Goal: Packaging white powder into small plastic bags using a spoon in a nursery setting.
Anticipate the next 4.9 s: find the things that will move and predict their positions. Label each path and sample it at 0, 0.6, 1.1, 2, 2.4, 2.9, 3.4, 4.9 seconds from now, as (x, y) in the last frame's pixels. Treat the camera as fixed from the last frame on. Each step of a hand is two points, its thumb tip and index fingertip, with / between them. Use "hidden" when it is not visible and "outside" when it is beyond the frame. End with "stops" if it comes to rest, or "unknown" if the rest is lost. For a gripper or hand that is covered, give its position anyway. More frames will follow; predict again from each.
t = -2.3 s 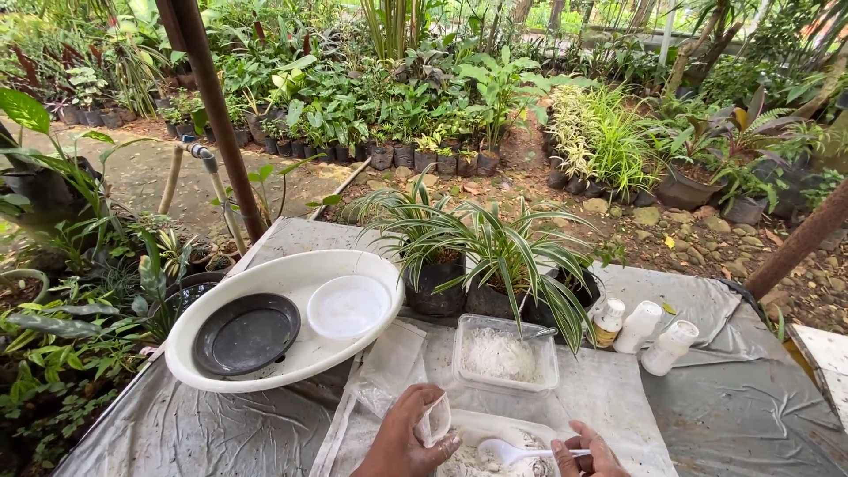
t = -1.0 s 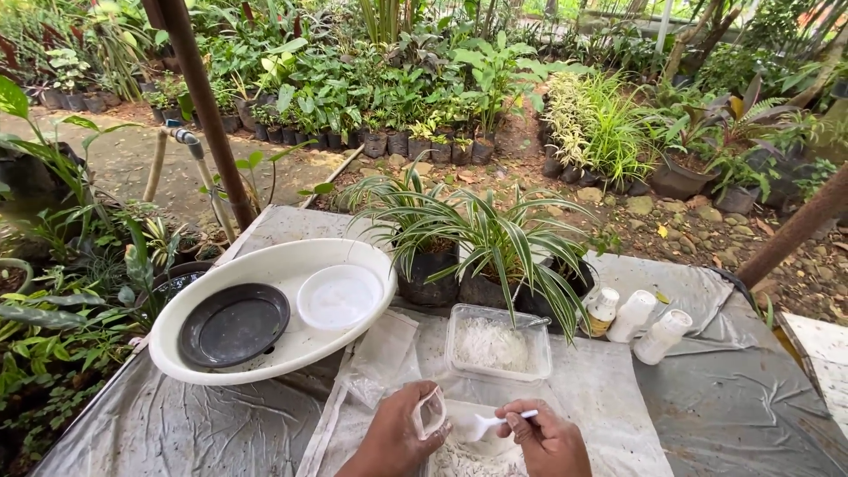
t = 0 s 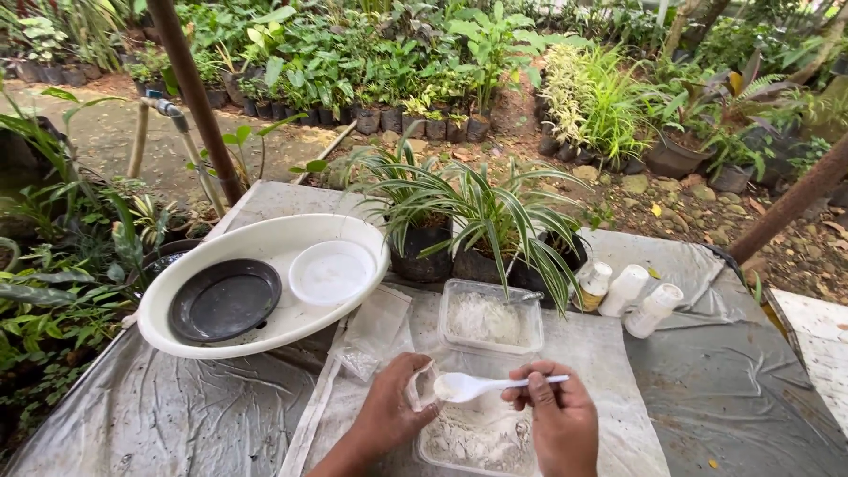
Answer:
white plastic spoon: (488, 384) (509, 394) (479, 402) (494, 403) (513, 390) (489, 385) (488, 388) (471, 387)
right hand: (535, 381)/(528, 373) (536, 394)/(533, 384) (497, 397)/(495, 385) (519, 392)/(517, 376) (557, 377)/(554, 364) (535, 385)/(532, 370) (520, 411)/(508, 395) (500, 415)/(496, 395)

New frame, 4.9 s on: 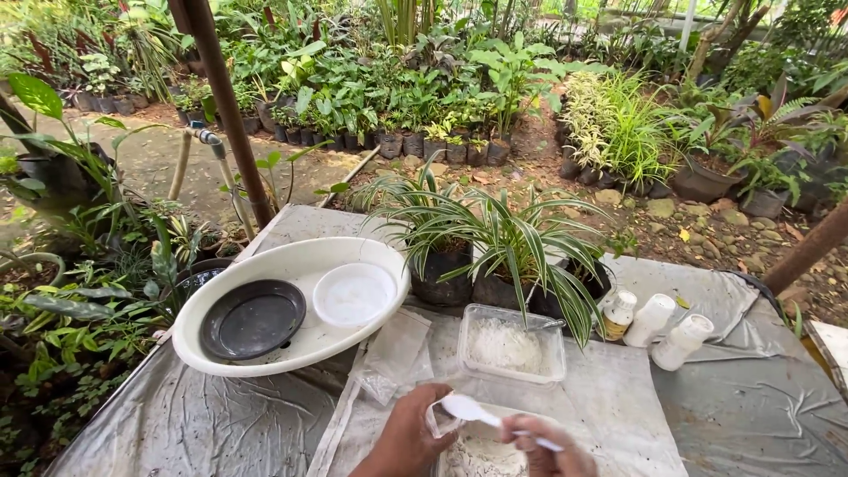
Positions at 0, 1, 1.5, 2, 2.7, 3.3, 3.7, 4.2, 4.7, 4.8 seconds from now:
white plastic spoon: (492, 419) (494, 437) (529, 418) (481, 424) (498, 440) (525, 420) (487, 417) (464, 423) (516, 415) (531, 422)
left hand: (457, 438)/(456, 403) (463, 437)/(459, 395) (463, 431)/(457, 382) (463, 442)/(460, 389) (461, 438)/(456, 405) (459, 431)/(452, 399) (452, 435)/(451, 392) stops
right hand: (522, 450)/(517, 428) (515, 431)/(511, 416) (579, 411)/(576, 395) (508, 448)/(505, 436) (514, 435)/(508, 420) (574, 417)/(569, 401) (521, 420)/(519, 408) (486, 443)/(483, 433) (554, 441)/(544, 426) (565, 434)/(554, 414)

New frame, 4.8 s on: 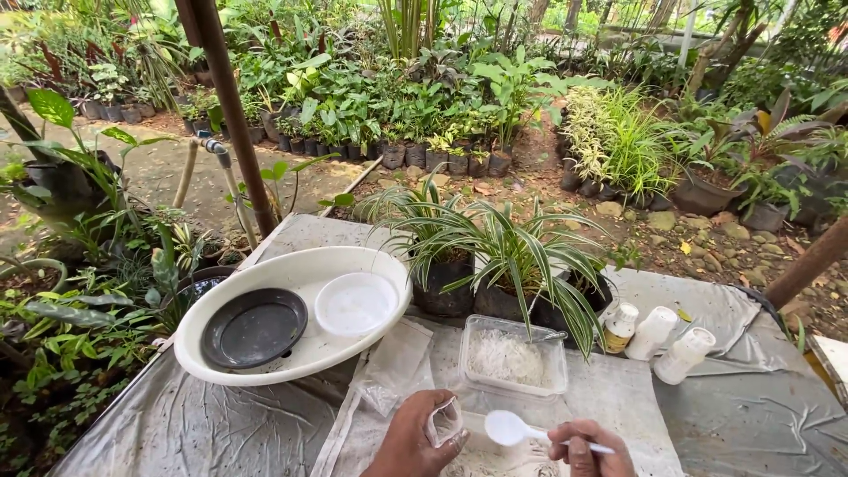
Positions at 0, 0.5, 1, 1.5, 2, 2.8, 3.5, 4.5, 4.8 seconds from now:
white plastic spoon: (535, 435) (493, 451) (516, 438) (526, 442) (537, 432) (463, 433) (521, 451) (529, 448) (529, 448)
small clear plastic bag: (444, 423) (445, 427) (442, 423) (442, 428) (447, 428) (449, 426) (422, 419) (415, 430) (415, 435)
left hand: (461, 440)/(455, 403) (460, 448)/(456, 407) (460, 444)/(456, 412) (463, 445)/(456, 411) (465, 446)/(456, 414) (467, 449)/(459, 404) (432, 414)/(437, 408) (395, 416)/(385, 422) (394, 418)/(382, 427)
right hand: (570, 447)/(559, 427) (509, 448)/(507, 428) (549, 436)/(546, 414) (566, 430)/(562, 411) (587, 428)/(582, 406) (475, 450)/(473, 437) (558, 445)/(560, 435) (427, 441)/(430, 435) (434, 441)/(434, 439)

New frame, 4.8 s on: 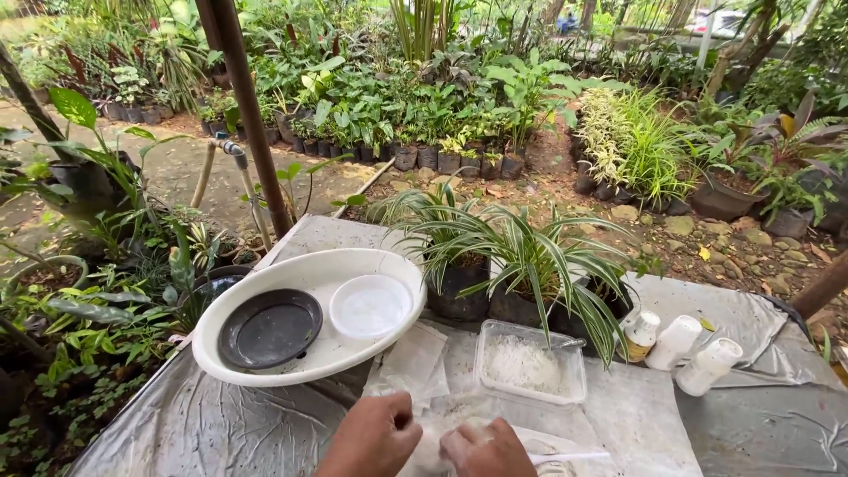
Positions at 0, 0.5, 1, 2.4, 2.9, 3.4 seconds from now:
white plastic spoon: (549, 458) (549, 458) (549, 458) (549, 458) (537, 454) (528, 451)
left hand: (409, 426)/(397, 435) (416, 431)/(407, 437) (418, 460)/(415, 404) (462, 465)/(460, 433) (456, 455)/(453, 429) unknown

